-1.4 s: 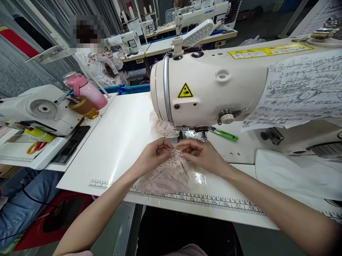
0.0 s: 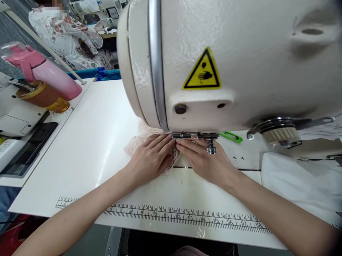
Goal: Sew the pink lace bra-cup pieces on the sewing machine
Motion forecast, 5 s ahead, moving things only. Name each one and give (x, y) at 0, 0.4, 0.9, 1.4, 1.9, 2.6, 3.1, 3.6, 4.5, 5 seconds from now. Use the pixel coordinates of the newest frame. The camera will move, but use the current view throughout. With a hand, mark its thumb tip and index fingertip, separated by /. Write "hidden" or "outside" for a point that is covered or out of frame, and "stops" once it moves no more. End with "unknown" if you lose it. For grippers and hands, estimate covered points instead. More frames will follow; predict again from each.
left hand: (172, 155)/(177, 141) (171, 155)/(176, 141) (171, 154)/(176, 140) (171, 159)/(172, 144) (151, 172)/(157, 175) (160, 151)/(162, 157) (164, 153)/(176, 144) (160, 155)/(174, 143) (168, 158)/(173, 139) (167, 157)/(173, 139)
right hand: (193, 151)/(178, 144) (190, 150)/(177, 146) (191, 149)/(178, 144) (190, 149)/(178, 147) (182, 156)/(176, 159) (182, 154)/(177, 150) (180, 154)/(174, 158) (180, 154)/(171, 159) (182, 152)/(174, 155) (184, 148)/(178, 151)

